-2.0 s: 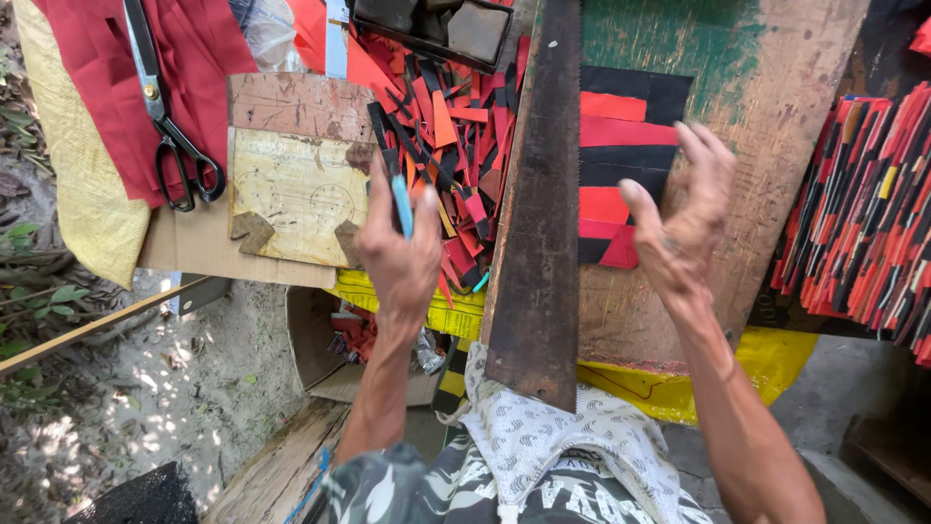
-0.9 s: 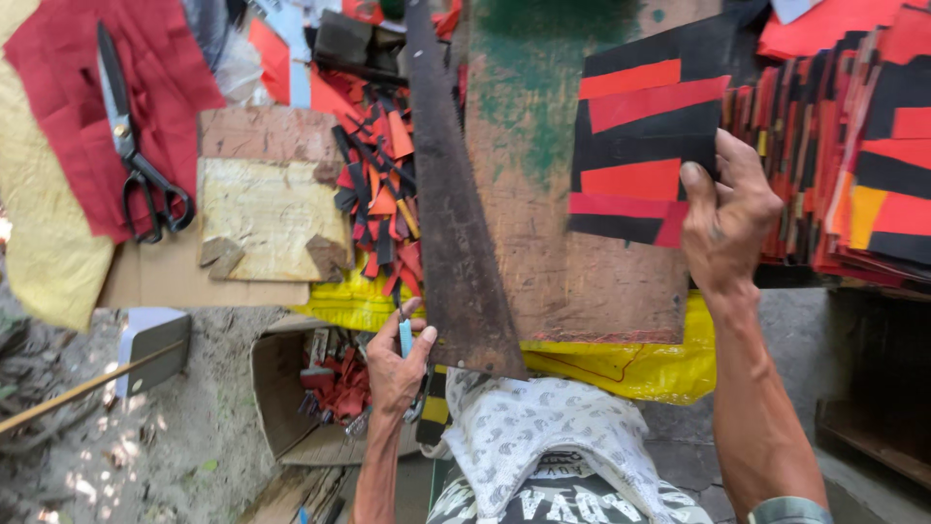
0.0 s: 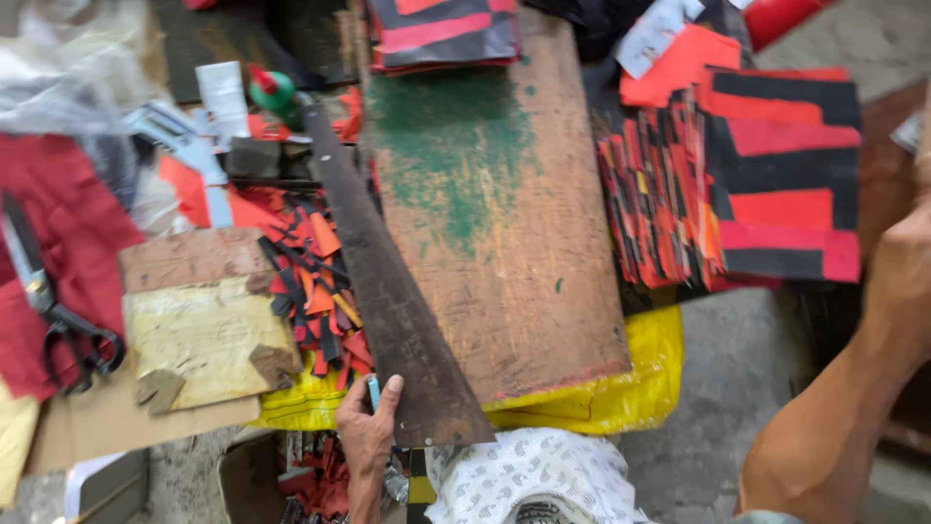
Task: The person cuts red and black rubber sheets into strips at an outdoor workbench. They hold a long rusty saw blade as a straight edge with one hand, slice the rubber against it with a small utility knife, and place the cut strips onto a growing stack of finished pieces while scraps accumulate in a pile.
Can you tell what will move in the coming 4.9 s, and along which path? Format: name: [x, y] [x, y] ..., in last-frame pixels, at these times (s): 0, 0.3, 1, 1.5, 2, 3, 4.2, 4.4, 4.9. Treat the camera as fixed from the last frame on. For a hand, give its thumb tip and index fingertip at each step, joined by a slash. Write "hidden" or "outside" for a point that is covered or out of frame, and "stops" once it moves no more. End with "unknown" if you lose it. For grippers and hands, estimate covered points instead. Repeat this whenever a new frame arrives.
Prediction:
rusty saw blade: [381, 284] [389, 288] [396, 295] [396, 294] [391, 281] [317, 307] [326, 311] [333, 310] [399, 300]
small blue-handled utility knife: [374, 390] [376, 386] [380, 389] [380, 388] [378, 385] [311, 441] [313, 434] [319, 433] [370, 413]
red and black patchwork sheet with orange stripe and wedge: [441, 20] [441, 20] outside outside [467, 204] [478, 243] [466, 244] stops
left hand: [395, 378]/[393, 383] [396, 375]/[397, 379] [401, 381]/[395, 396] [401, 380]/[396, 396] [401, 379]/[399, 382] [333, 418]/[331, 415] [335, 412]/[339, 414] [341, 411]/[342, 410] [390, 393]/[392, 411]
right hand: [859, 187]/[891, 156] [467, 101]/[464, 60] [448, 27]/outside outside [509, 243]/[495, 223] [515, 265]/[520, 227] [515, 256]/[514, 230] stops

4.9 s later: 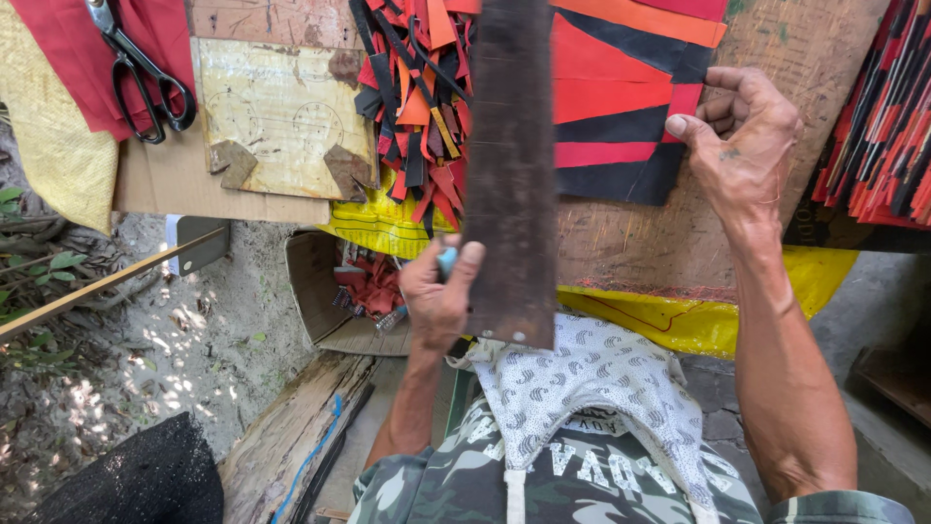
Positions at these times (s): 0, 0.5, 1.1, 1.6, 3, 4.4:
rusty saw blade: [512, 138] [558, 158] [557, 152] [554, 148] [558, 150] [560, 138]
small blue-handled utility knife: [445, 261] [492, 270] [479, 291] [477, 285] stops
left hand: [473, 247]/[469, 266] [518, 257]/[514, 278] [501, 272]/[493, 303] [500, 267]/[492, 306] [510, 268]/[503, 301] [507, 260]/[504, 285]
right hand: [678, 120]/[703, 79] [581, 85]/[613, 11] [554, 83]/outside [542, 75]/outside [550, 74]/outside [528, 61]/outside

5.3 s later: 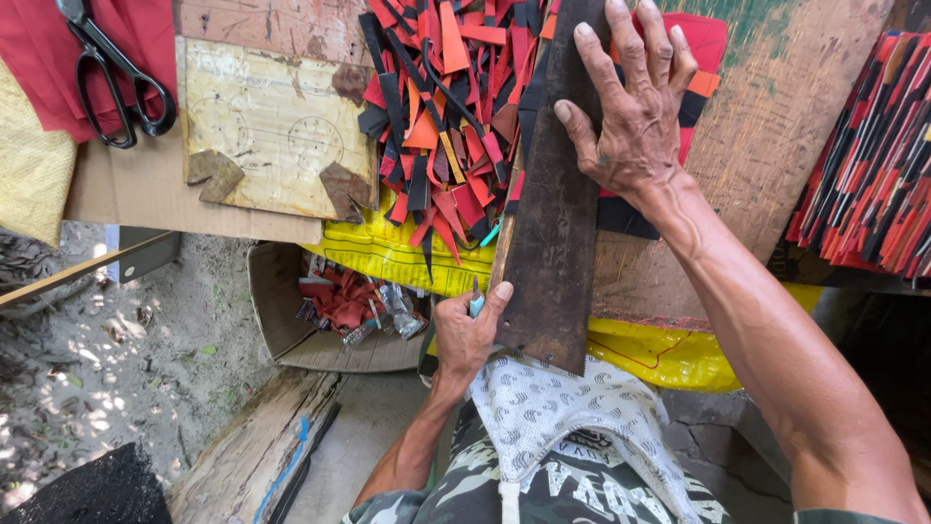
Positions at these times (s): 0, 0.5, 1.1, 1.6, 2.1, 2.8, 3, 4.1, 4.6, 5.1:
small blue-handled utility knife: [476, 303] [475, 304] [473, 301] [472, 304] [471, 303] [471, 300] [471, 301] [552, 28] stops
left hand: [504, 286]/[494, 316] [505, 285]/[489, 323] [508, 280]/[491, 315] [506, 283]/[495, 310] [503, 285]/[498, 309] [501, 284]/[492, 322] [501, 285]/[492, 323] [556, 34]/[556, 21] [559, 25]/[560, 29] [558, 28]/[553, 46]
right hand: [538, 91]/[565, 4] [537, 82]/outside [539, 105]/outside [543, 194]/[569, 8] [540, 193]/[568, 7] [537, 189]/[565, 5] [538, 193]/[566, 8] [551, 197]/[575, 33] stops

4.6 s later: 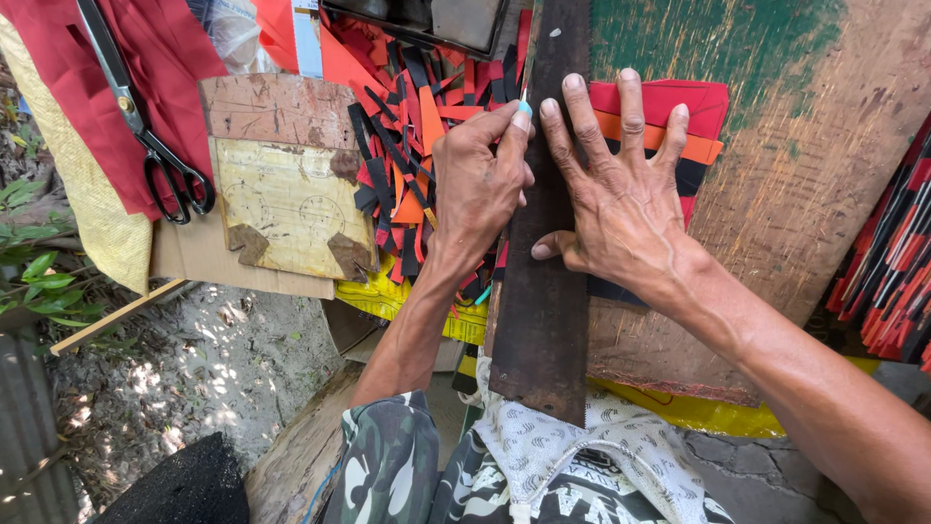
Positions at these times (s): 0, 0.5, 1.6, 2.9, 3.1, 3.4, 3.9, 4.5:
small blue-handled utility knife: [524, 108] [526, 114] [509, 233] [460, 310] [369, 135] [356, 47] [325, 18] [347, 31]
left hand: [527, 113]/[535, 108] [527, 114]/[527, 127] [509, 238]/[511, 235] [460, 310]/[454, 290] [370, 141]/[360, 106] [325, 21]/[332, 37] [341, 27]/[350, 33] [348, 15]/[363, 52]
right hand: [540, 261]/[549, 109] [541, 259]/[548, 106] [533, 272]/[558, 102] [527, 268]/[557, 97] [528, 273]/[554, 101] stops

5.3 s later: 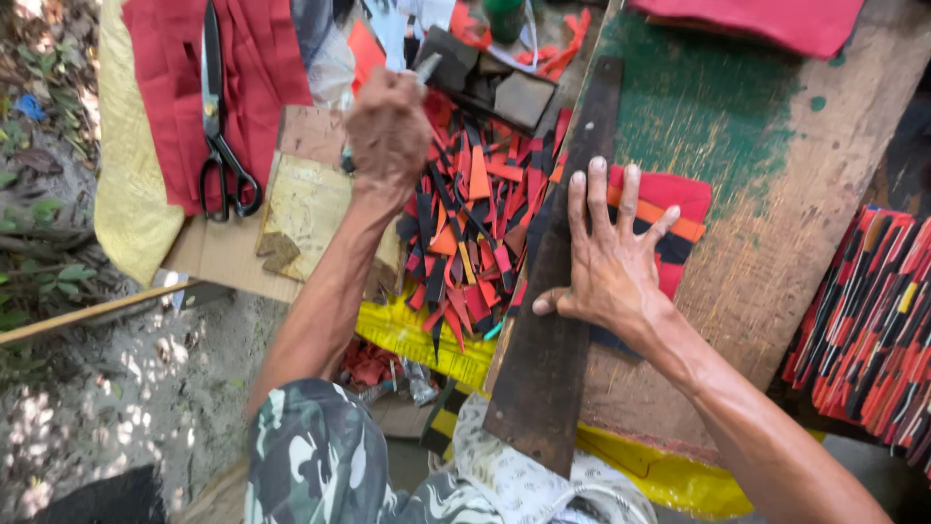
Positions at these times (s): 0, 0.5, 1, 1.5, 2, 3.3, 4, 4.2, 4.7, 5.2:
small blue-handled utility knife: [419, 79] [410, 62] [553, 182] [558, 174] [557, 182] [525, 293] [515, 321] [512, 329] [506, 346] [557, 179]
left hand: [423, 69]/[422, 80] [412, 53]/[415, 71] [553, 186]/[564, 184] [561, 177]/[564, 176] [560, 180]/[560, 198] [523, 298]/[526, 293] [513, 333]/[517, 319] [510, 340]/[514, 327] [504, 356]/[507, 345] [558, 182]/[566, 181]
right hand: [536, 313]/[585, 176] [537, 316]/[580, 177] [551, 311]/[580, 177] [547, 307]/[577, 178] [551, 300]/[574, 175] [540, 308]/[577, 178] [538, 310]/[573, 195] [538, 309]/[573, 194] [543, 311]/[575, 190] [549, 305]/[576, 177]

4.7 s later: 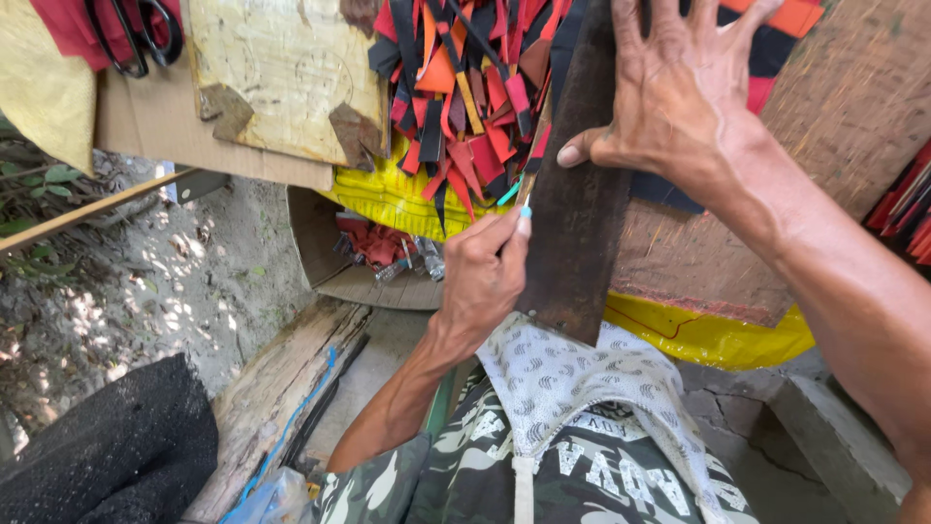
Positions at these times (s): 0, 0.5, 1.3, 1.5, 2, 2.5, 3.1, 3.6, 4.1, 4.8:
small blue-handled utility knife: [525, 211] outside outside outside [582, 14] [556, 112] [548, 138] [534, 188] [524, 211] [547, 135]
left hand: [523, 223]/[526, 209] outside outside outside/[591, 10] [585, 15]/[580, 39] [554, 121]/[549, 129] [549, 145]/[546, 153] [531, 196]/[535, 182] [525, 220]/[531, 207] [549, 145]/[557, 140]

